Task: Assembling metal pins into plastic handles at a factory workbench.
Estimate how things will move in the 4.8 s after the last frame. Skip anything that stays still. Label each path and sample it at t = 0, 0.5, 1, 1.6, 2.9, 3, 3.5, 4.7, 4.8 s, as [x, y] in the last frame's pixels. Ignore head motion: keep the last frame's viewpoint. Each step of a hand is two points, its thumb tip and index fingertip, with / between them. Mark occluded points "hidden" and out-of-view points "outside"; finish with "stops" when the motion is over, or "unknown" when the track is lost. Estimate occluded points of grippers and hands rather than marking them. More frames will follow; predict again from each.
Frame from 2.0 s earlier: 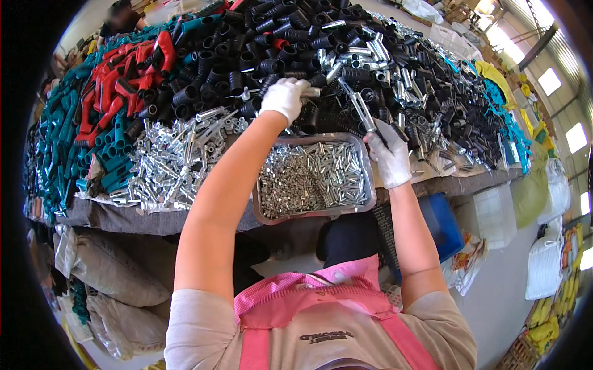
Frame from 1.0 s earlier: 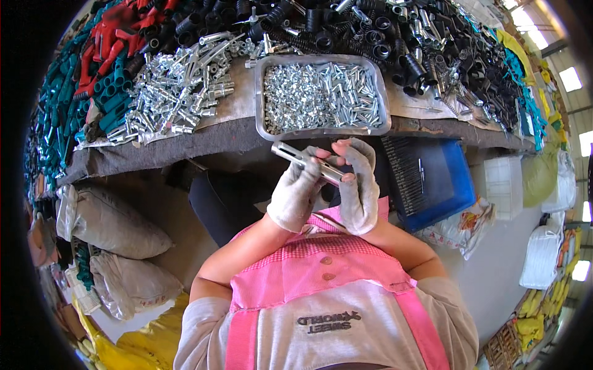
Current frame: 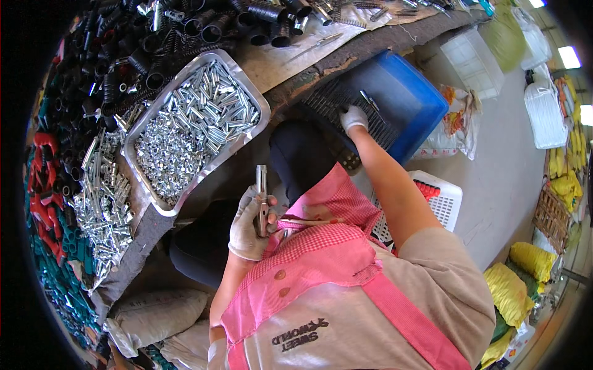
slotted steel barrel: [262, 199] [258, 196] [242, 215] [246, 232] [248, 232] [246, 234] [225, 226] [207, 213] [207, 214]
long steel needle pin: hidden hidden [301, 150] [272, 185] hidden hidden hidden hidden hidden
left hand: [253, 199]/[258, 189] [252, 195]/[257, 186] [232, 215]/[245, 202] [240, 235]/[253, 217] [241, 236]/[252, 222] [240, 237]/[253, 221] [216, 233]/[227, 212] [193, 211]/[204, 192] [193, 213]/[204, 194]
right hand: [338, 111]/[342, 109] [337, 103]/[344, 102] [323, 142]/[318, 133] [280, 190]/[271, 182] [257, 193]/[253, 194] [256, 194]/[251, 194] [267, 71]/[260, 66] [207, 119]/[198, 108] [205, 126]/[197, 115]

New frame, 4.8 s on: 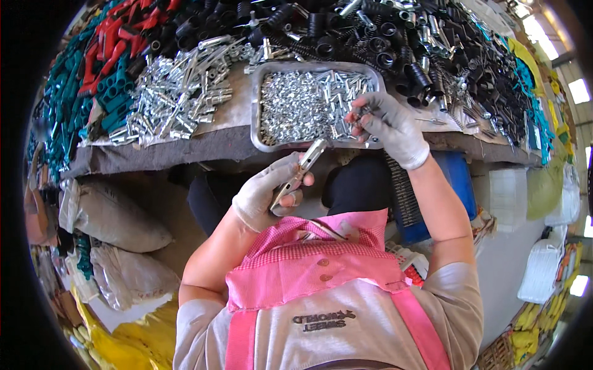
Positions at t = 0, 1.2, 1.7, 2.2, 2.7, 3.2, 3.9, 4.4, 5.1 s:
slotted steel barrel: [299, 174] [249, 171] [255, 160] [272, 219] [273, 224] [268, 236] hidden hidden hidden
red slotted plastic sleeve: hidden outside [310, 92] [296, 208] [301, 215] [291, 224] [286, 190] stops
small steel pin: hidden hidden hidden hidden hidden hidden hidden [300, 175] [297, 188]
left hand: [293, 164]/[307, 158] [248, 177]/[246, 169] [247, 159]/[260, 153] [275, 212]/[287, 205] [281, 197]/[298, 203] [290, 196]/[303, 209] [275, 183]/[293, 181] [281, 178]/[296, 177] [284, 190]/[290, 175]
right hand: [364, 118]/[357, 106] outside [331, 113]/[323, 75] [318, 202]/[297, 174] [324, 180]/[319, 185] [305, 181]/[303, 188] [341, 119]/[339, 112] [311, 181]/[306, 173] [299, 191]/[296, 170]

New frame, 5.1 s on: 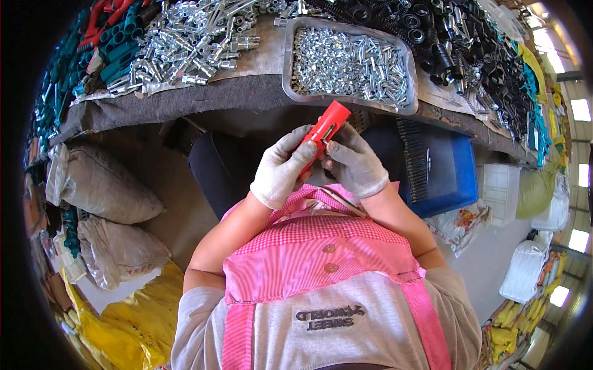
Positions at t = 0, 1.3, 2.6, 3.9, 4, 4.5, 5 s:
slotted steel barrel: hidden [247, 155] [251, 155] [259, 122] [270, 134] [284, 150] [293, 153]
red slotted plastic sleeve: [323, 135] [247, 111] [249, 108] [251, 60] [264, 71] [285, 85] [301, 89]
silver cylindrical fitting: hidden [239, 91] [250, 102] hidden hidden hidden hidden
small steel nut: hidden hidden hidden hidden hidden [342, 53] [311, 90]
left hand: [312, 144]/[315, 130] [234, 116]/[250, 113] [236, 114]/[252, 111] [242, 55]/[257, 60] [251, 66]/[273, 69] [269, 81]/[295, 82] [288, 87]/[305, 87]
right hand: [329, 145]/[323, 124] [249, 98]/[228, 83] [251, 104]/[249, 92] [338, 64]/[339, 59] [340, 62]/[341, 61] [343, 60]/[340, 55] [311, 101]/[320, 91]

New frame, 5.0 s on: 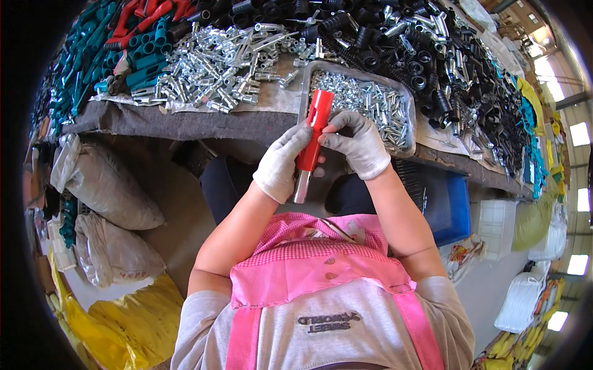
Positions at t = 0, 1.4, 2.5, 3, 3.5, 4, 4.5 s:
slotted steel barrel: [302, 186] [291, 180] [302, 201] [332, 166] [302, 193] [340, 196] hidden
red slotted plastic sleeve: [314, 129] [294, 123] [311, 143] [308, 117] [301, 131] [349, 159] [368, 166]
small steel nut: hidden [349, 97] [325, 142] hidden hidden hidden hidden
black grip sleeve: hidden hidden hidden hidden hidden [494, 125] [417, 157]
left hand: [303, 127]/[317, 127] [278, 116]/[304, 113] [297, 131]/[326, 140] [297, 122]/[316, 111] [290, 124]/[312, 129] [354, 162]/[347, 158] [359, 179]/[357, 162]
right hand: [322, 141]/[330, 133] [343, 105]/[347, 101] [323, 149]/[329, 145] [317, 176]/[327, 150] [487, 132]/[492, 125] [490, 131]/[494, 127] [417, 167]/[417, 146]

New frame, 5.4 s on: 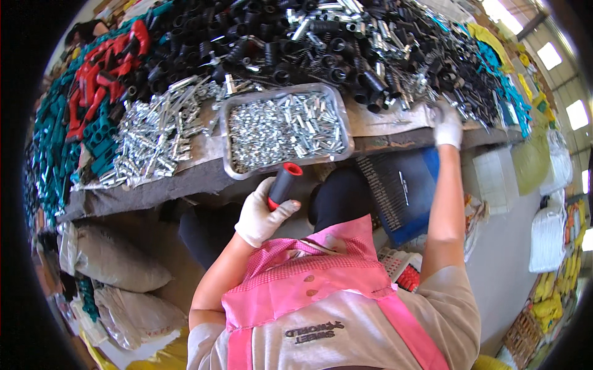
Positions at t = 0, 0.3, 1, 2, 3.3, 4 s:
red slotted plastic sleeve: [282, 190] [279, 188] [197, 168] [199, 173] [202, 173] [196, 161]
black grip sleeve: [284, 184] [285, 179] [197, 161] [199, 169] [202, 169] [196, 153]
long dark coil spring: hidden hidden hidden [195, 148] [199, 148] [191, 129]
red and black pistol-grip handle: [139, 35] [139, 35] [139, 35] [139, 35] [139, 39] [194, 73]
left hand: [297, 203]/[284, 184] [297, 205]/[282, 180] [213, 171]/[206, 159] [212, 177]/[206, 167] [214, 176]/[207, 164] [206, 162]/[202, 152]
right hand: [431, 109]/[433, 104] [332, 151]/[329, 142] [190, 65]/[179, 61] [238, 8]/[229, 4] [146, 32]/[135, 37] [212, 73]/[196, 58]

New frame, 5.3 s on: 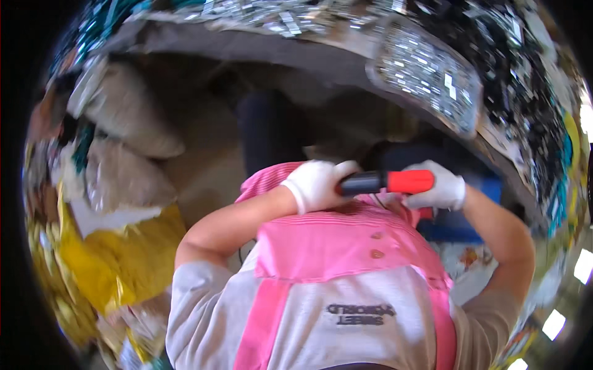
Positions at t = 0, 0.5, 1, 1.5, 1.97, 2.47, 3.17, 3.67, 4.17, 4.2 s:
slotted steel barrel: hidden hidden [256, 158] hidden hidden hidden hidden hidden [249, 84] [249, 83]
red slotted plastic sleeve: [339, 188] [316, 207] [317, 204] [318, 201] [326, 211] [317, 148] [328, 161] [326, 143] [312, 117] [310, 110]
black grip sleeve: [360, 183] [343, 203] [350, 173] [341, 202] [346, 214] [340, 145] [352, 159] [347, 138] [335, 127] [333, 119]
red and black pistol-grip handle: [413, 183] [402, 162] [407, 197] [404, 200] [406, 192] [427, 158] [422, 171] [416, 151] [379, 149] [378, 142]
left hand: [350, 200]/[350, 179] [332, 228]/[349, 217] [327, 169]/[337, 153] [331, 228]/[345, 213] [331, 235]/[340, 227] [325, 157]/[335, 134] [344, 177]/[351, 154] [348, 162]/[352, 138] [319, 127]/[334, 109] [315, 114]/[330, 98]
right hand: [408, 201]/[405, 196] [401, 183]/[397, 179] [402, 204]/[387, 202] [409, 214]/[400, 198] [407, 203]/[402, 197] [457, 161]/[428, 139] [480, 161]/[471, 127] [483, 176]/[480, 126] [380, 163]/[383, 134] [374, 155]/[380, 127]

